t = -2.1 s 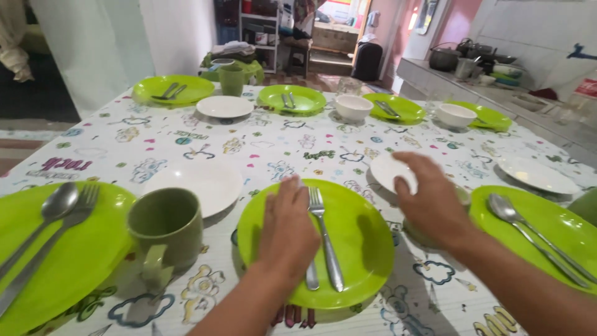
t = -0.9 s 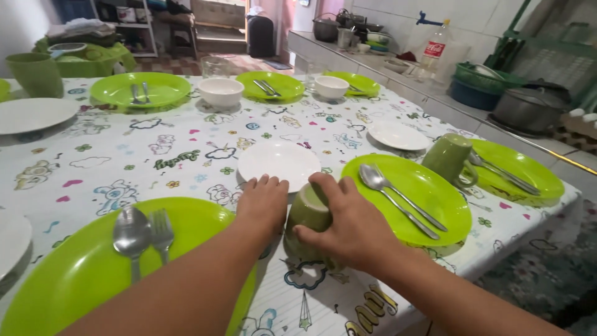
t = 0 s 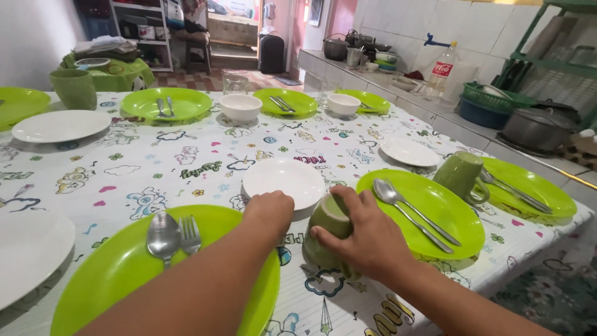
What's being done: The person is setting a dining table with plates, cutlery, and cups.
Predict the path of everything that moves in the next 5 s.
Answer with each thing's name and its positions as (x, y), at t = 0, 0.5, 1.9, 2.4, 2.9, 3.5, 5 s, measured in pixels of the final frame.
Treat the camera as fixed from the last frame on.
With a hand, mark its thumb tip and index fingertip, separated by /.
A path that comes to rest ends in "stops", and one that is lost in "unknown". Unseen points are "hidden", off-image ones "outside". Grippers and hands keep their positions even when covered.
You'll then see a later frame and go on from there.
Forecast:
green ceramic mug: (330, 229) (344, 219) (326, 225) stops
left hand: (278, 221)/(282, 218) (327, 199)/(300, 182) (333, 246)/(307, 184) (329, 247)/(325, 218) (323, 236)/(307, 212) (53, 202)/(56, 175) outside
right hand: (317, 232)/(333, 188) (349, 191)/(356, 185) (345, 233)/(342, 253) (336, 237)/(334, 253) (342, 228)/(358, 236) (135, 283)/(134, 244) (67, 235)/(85, 192)

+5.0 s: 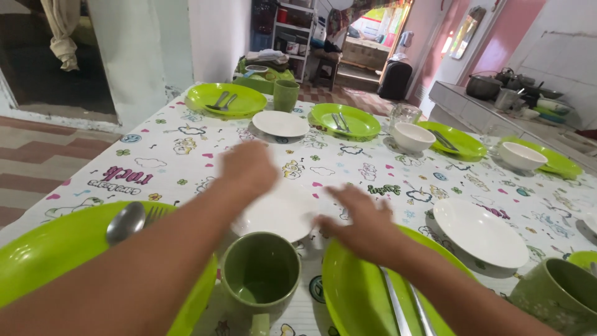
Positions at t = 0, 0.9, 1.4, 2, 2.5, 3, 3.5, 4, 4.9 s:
left hand: (269, 170)/(260, 164) (391, 278)/(386, 256) (389, 280)/(382, 264) (500, 248)/(492, 230) outside/(583, 217) outside outside outside outside
right hand: (320, 221)/(326, 188) (404, 290)/(391, 258) (409, 291)/(397, 262) (515, 249)/(505, 222) outside outside outside outside outside

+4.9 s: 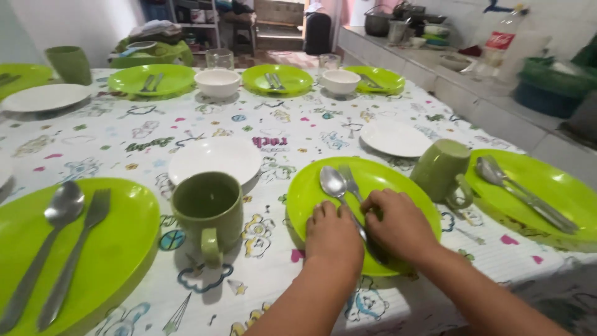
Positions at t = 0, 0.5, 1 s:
left hand: (348, 230)/(339, 211) (328, 205)/(326, 186) outside
right hand: (370, 215)/(368, 209) (375, 183)/(374, 168) outside

